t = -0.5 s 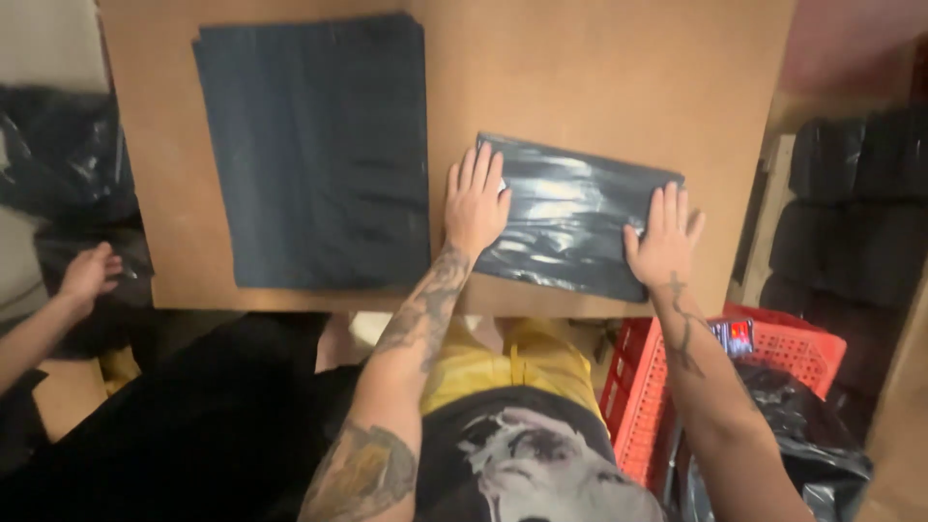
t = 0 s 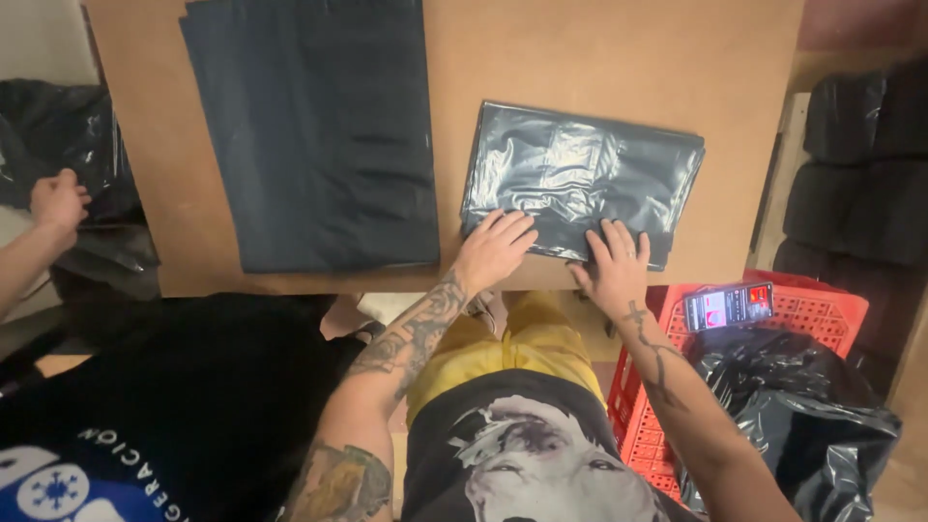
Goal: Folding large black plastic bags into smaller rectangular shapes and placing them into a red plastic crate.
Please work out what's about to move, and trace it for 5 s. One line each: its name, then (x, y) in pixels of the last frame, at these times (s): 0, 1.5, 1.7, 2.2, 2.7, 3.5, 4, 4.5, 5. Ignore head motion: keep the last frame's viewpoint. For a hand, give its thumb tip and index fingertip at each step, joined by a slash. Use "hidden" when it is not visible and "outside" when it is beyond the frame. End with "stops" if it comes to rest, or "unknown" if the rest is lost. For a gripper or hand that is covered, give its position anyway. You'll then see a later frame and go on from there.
left hand: (528, 251)/(537, 233) (499, 243)/(503, 235) (495, 241)/(504, 233) (495, 238)/(498, 225) (491, 236)/(497, 228) (486, 234)/(494, 228) (488, 235)/(494, 228) (488, 234)/(494, 228) (476, 231)/(483, 218)
right hand: (573, 266)/(587, 231) (639, 260)/(636, 235) (636, 263)/(634, 235) (620, 255)/(627, 234) (624, 248)/(626, 233) (622, 248)/(624, 235) (623, 247)/(624, 235) (622, 246)/(623, 234) (644, 258)/(652, 237)

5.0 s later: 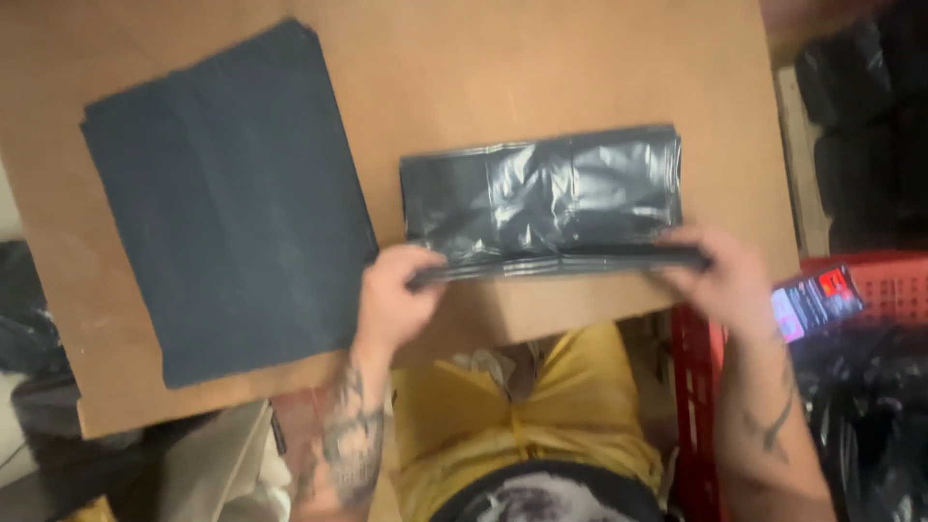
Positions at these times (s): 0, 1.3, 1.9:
glossy folded black plastic bags: (544, 204) (547, 168) (545, 209)
left hand: (438, 279)/(441, 259) (528, 170)/(539, 111) (494, 312)/(478, 305)
right hand: (666, 270)/(668, 240) (635, 199)/(648, 144) (623, 310)/(637, 280)

